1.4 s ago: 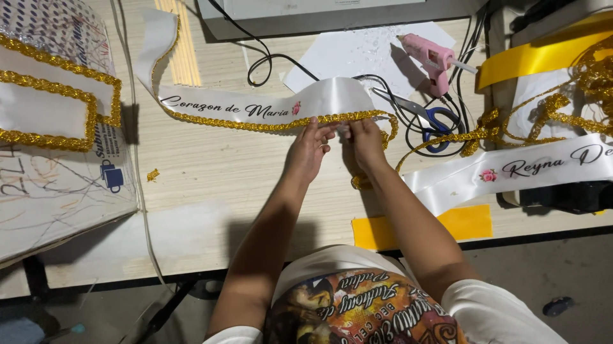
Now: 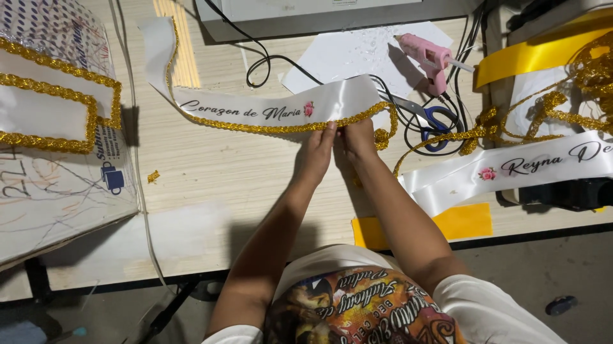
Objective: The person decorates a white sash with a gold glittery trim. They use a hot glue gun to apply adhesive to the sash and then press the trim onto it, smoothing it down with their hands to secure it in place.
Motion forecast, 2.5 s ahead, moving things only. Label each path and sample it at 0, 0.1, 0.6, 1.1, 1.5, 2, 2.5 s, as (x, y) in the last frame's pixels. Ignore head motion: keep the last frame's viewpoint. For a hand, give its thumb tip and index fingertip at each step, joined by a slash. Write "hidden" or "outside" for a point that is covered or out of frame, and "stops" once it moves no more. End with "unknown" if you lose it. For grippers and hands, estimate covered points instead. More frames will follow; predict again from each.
white "Corazon de Maria" sash: (270, 111) (274, 110) (265, 118) (263, 121) (268, 123) (262, 130) (262, 137)
gold glitter trim: (312, 126) (316, 128) (304, 123) (303, 130) (307, 135) (279, 111) (295, 139)
left hand: (332, 124)/(336, 131) (337, 127)/(337, 133) (323, 117)/(322, 138) (328, 123)/(326, 132) (330, 127)/(331, 129) (279, 108)/(293, 106) (310, 133)/(318, 140)
right hand: (341, 114)/(340, 109) (342, 111)/(340, 108) (340, 117)/(336, 110) (332, 117)/(333, 108) (332, 110)/(329, 103) (358, 110)/(359, 115) (362, 57)/(364, 53)

